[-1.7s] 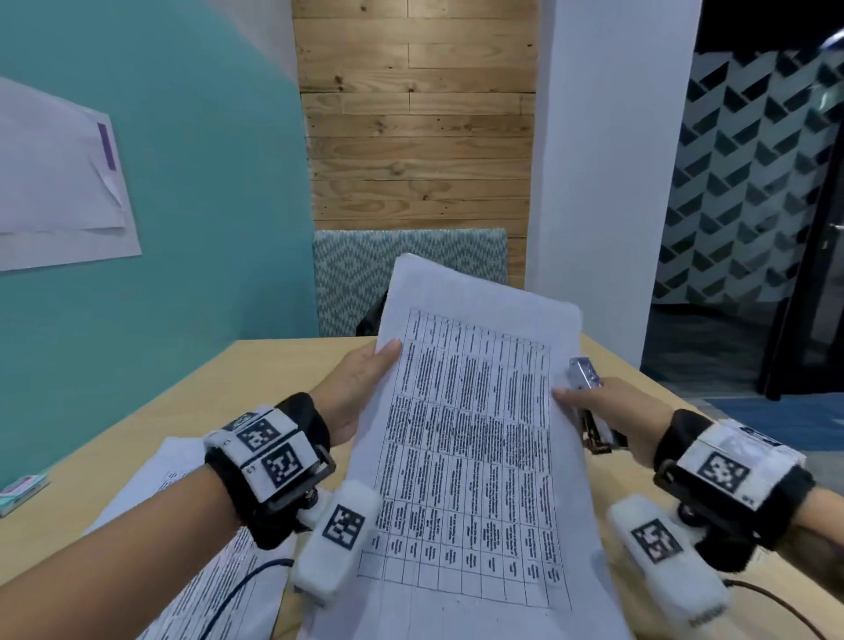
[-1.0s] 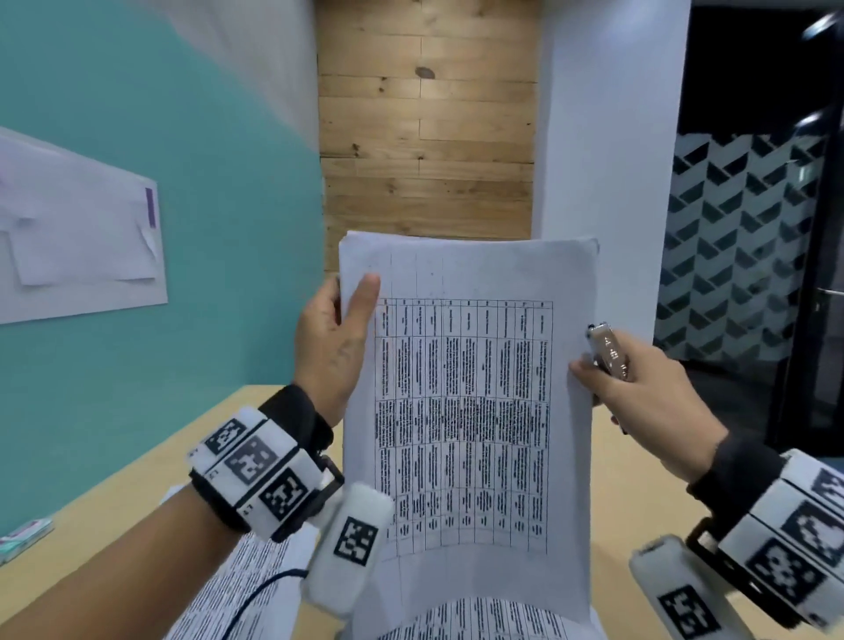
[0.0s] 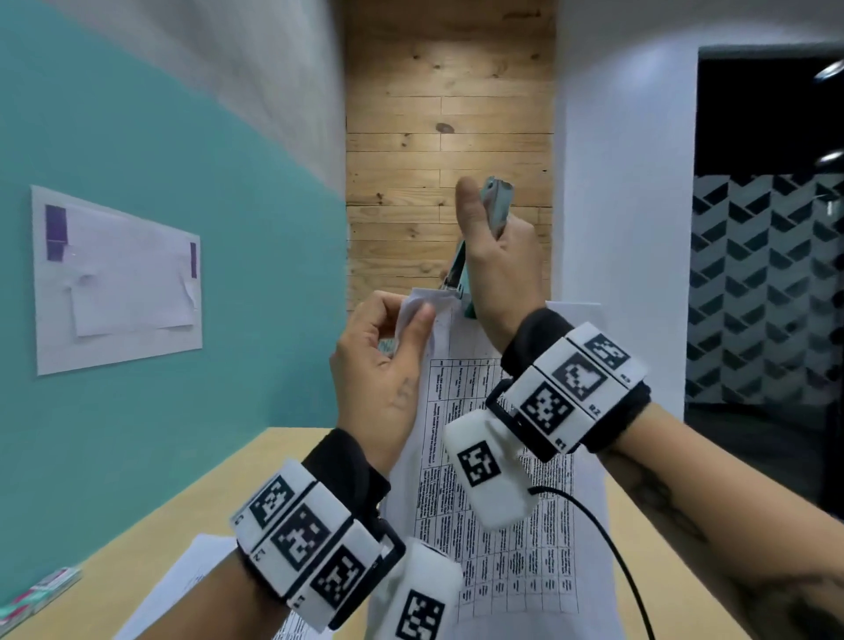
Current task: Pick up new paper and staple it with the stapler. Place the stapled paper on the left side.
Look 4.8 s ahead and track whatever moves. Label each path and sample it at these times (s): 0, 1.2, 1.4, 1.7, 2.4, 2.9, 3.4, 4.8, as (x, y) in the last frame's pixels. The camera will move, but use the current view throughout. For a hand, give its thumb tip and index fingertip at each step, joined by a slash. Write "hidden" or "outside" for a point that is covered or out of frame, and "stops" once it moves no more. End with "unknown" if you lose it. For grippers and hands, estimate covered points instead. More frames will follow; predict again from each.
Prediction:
metal and teal stapler: (483, 231) (628, 386) (624, 465) (638, 479) (605, 470) (666, 608) (665, 622) (624, 614)
set of printed table sheets: (498, 482) (501, 489) (495, 478) (487, 479) (469, 456) (245, 532) outside (214, 605)
left hand: (434, 297)/(426, 322) (405, 298)/(402, 311) (392, 301)/(391, 311) (378, 307)/(379, 316) (401, 439)/(389, 418) (163, 519)/(176, 517) outside (436, 591)/(406, 574)
right hand: (451, 173)/(466, 254) (613, 337)/(639, 318) (595, 404)/(577, 401) (610, 425)/(570, 418) (563, 431)/(555, 436) (625, 627)/(637, 630) outside outside

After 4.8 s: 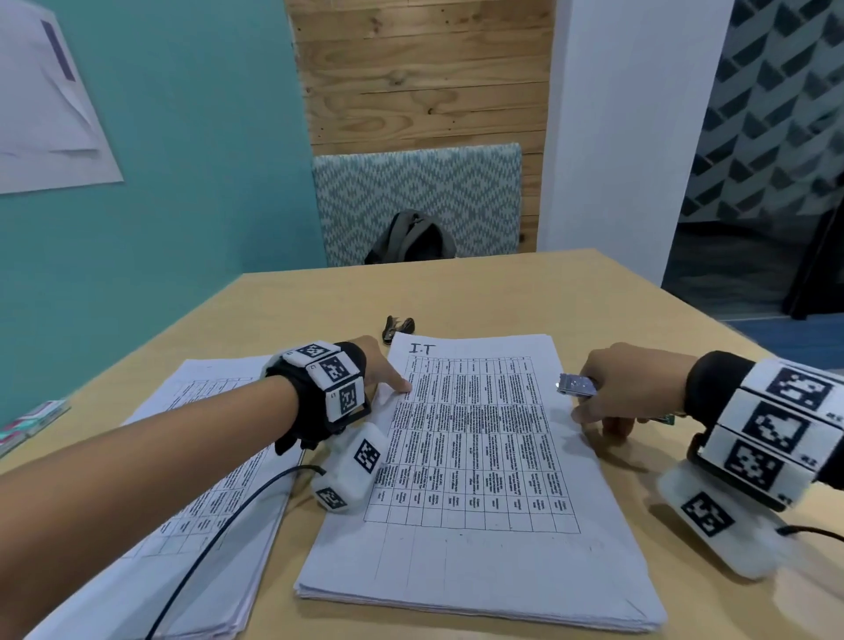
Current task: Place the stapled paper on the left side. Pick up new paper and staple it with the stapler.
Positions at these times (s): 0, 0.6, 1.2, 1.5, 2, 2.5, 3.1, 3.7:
metal and teal stapler: (583, 388) (581, 387) (606, 367) (645, 266) (701, 207) (721, 172) outside outside
set of printed sheets marked I.T: (472, 449) (473, 445) (484, 419) (475, 310) (490, 264) (488, 250) (464, 200) (453, 214)
left hand: (410, 389)/(377, 377) (392, 368)/(386, 371) (433, 364)/(435, 360) (418, 241)/(412, 233) (398, 230)/(401, 220) (368, 42)/(367, 64) (376, 28)/outside (391, 29)/outside
right hand: (576, 416)/(600, 415) (573, 414)/(599, 413) (583, 385)/(607, 393) (585, 242)/(599, 270) (628, 205)/(647, 247) (653, 158)/(670, 208) outside outside

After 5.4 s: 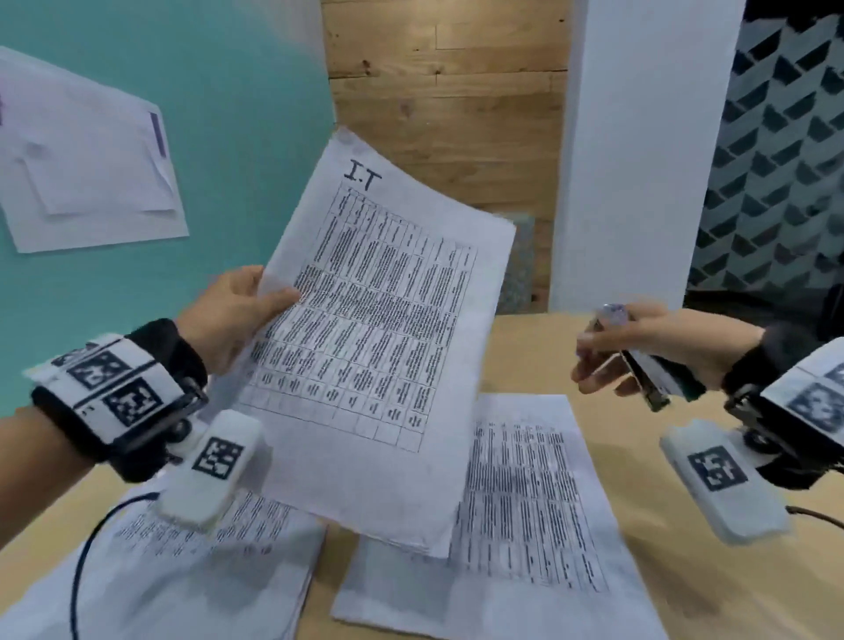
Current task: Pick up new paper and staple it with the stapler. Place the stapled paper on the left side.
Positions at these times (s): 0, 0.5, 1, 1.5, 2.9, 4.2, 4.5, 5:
metal and teal stapler: (646, 363) (644, 400) (642, 432) (641, 460) (613, 477) (674, 296) (723, 231) (524, 54)
set of printed sheets marked I.T: (369, 337) (317, 354) (262, 371) (205, 390) stops
set of printed table sheets: (514, 501) (514, 501) (514, 501) (514, 501) (493, 493) (513, 332) (508, 322) (497, 282)

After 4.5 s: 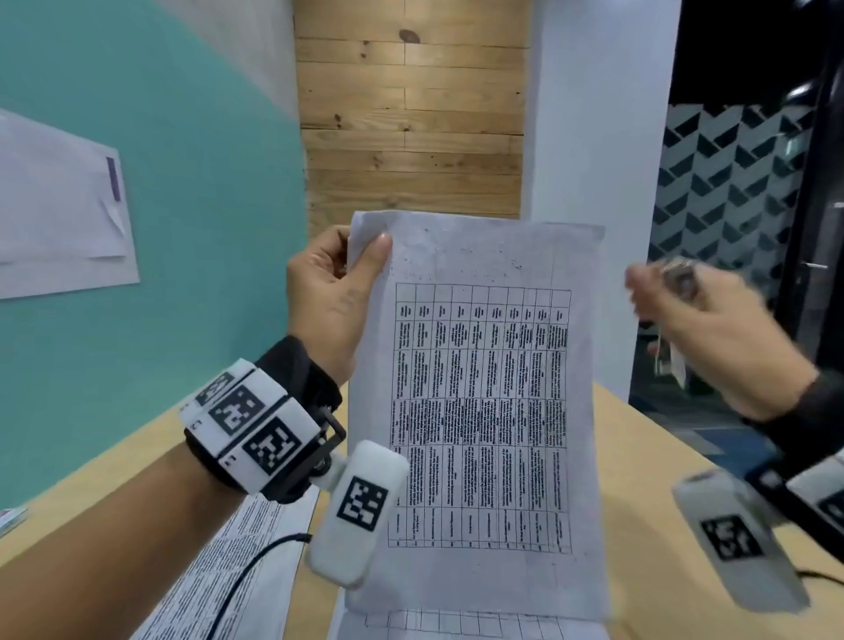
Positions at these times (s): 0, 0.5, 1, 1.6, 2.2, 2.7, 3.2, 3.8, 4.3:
metal and teal stapler: (677, 310) (488, 147) (448, 139) (465, 112) (640, 319) (608, 362) (563, 438) (588, 520) (585, 523)
set of printed table sheets: (479, 416) (471, 400) (474, 405) (468, 406) (474, 400) (488, 400) (271, 430) (172, 582) (167, 595)
left hand: (394, 235)/(389, 244) (421, 225)/(411, 246) (418, 227)/(414, 240) (431, 230)/(435, 240) (397, 218)/(400, 227) (384, 256)/(388, 251) (188, 358)/(194, 351) (101, 529)/(108, 538) (95, 547)/(74, 547)
right hand: (629, 253)/(628, 308) (476, 4)/(490, 125) (399, 31)/(452, 150) (413, 81)/(446, 145) (632, 229)/(645, 201) (581, 303)/(590, 315) (488, 424)/(487, 428) (578, 561)/(583, 554) (567, 553)/(581, 539)

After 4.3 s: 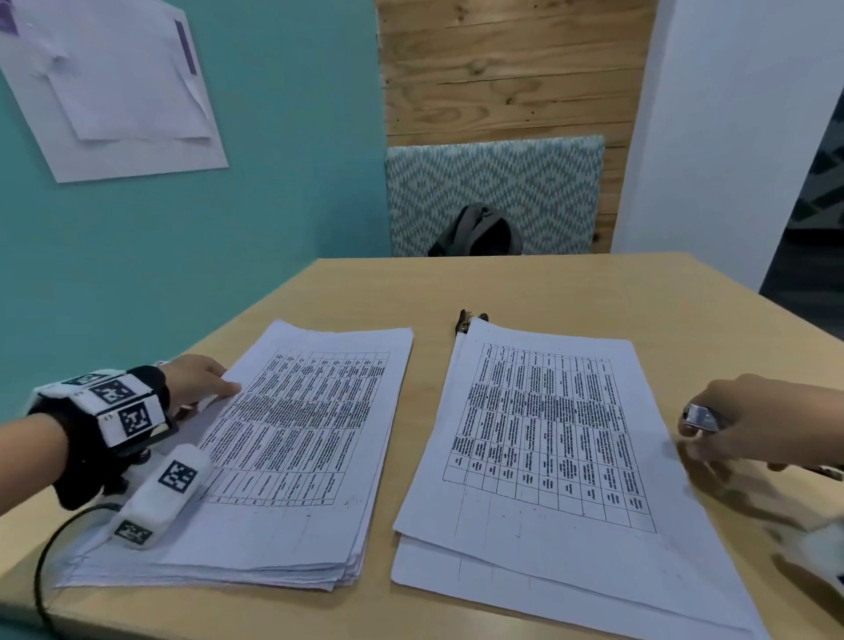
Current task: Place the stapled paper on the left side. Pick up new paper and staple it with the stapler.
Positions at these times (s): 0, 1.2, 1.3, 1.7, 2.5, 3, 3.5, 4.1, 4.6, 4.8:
metal and teal stapler: (708, 421) (721, 461) (728, 458) (763, 309) (809, 287) outside outside outside outside outside
set of printed table sheets: (283, 435) (246, 308) stops
set of printed table sheets: (551, 442) (552, 452) (550, 446) (570, 271) (583, 262) (601, 247) (610, 240) stops
left hand: (227, 395)/(210, 392) (492, 387)/(467, 388) (497, 380)/(476, 380) (516, 236)/(494, 202) (467, 30)/(473, 45) outside/(542, 11) outside outside outside outside
right hand: (679, 448)/(700, 437) (633, 479)/(675, 450) (628, 461)/(667, 439) (699, 241)/(709, 229) (725, 214)/(722, 245) outside outside outside outside outside

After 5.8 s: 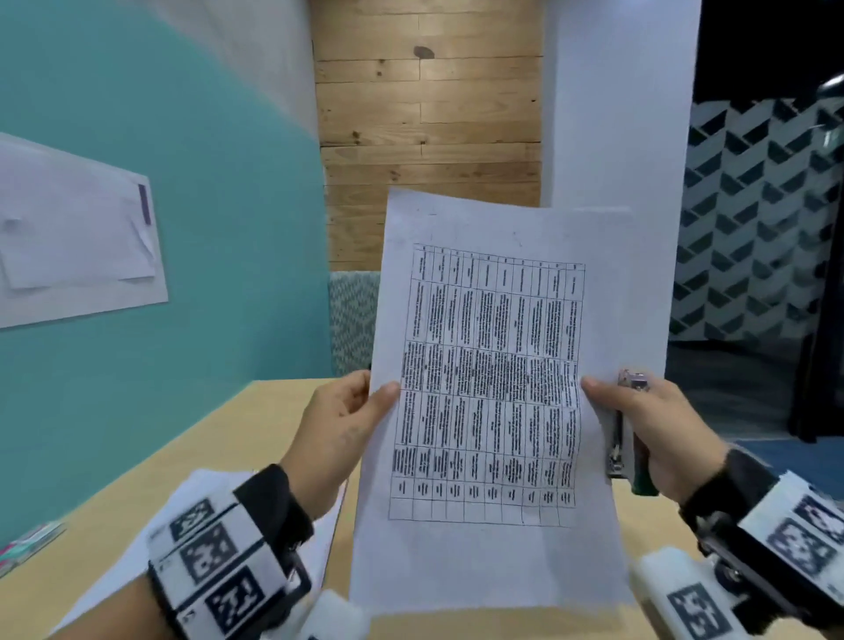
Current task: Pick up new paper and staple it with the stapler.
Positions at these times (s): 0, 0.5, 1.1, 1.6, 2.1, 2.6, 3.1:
metal and teal stapler: (630, 435) (421, 524) (356, 551) (383, 562) (513, 615) (605, 590) (481, 569)
set of printed table sheets: (491, 396) (240, 521) (190, 603) (191, 612) (328, 621) (429, 588) (420, 597)
thick stack of printed papers: (165, 541) (165, 541) (165, 541) outside outside (432, 635) outside
left hand: (398, 383)/(410, 386) (146, 482)/(150, 494) (116, 570)/(66, 573) (91, 621)/(59, 629) outside (343, 621)/(345, 528) outside/(404, 586)
right hand: (576, 383)/(578, 402) (353, 509)/(361, 521) (317, 562)/(320, 562) (326, 566)/(343, 567) (443, 603)/(457, 612) (536, 575)/(560, 581) (452, 572)/(447, 557)

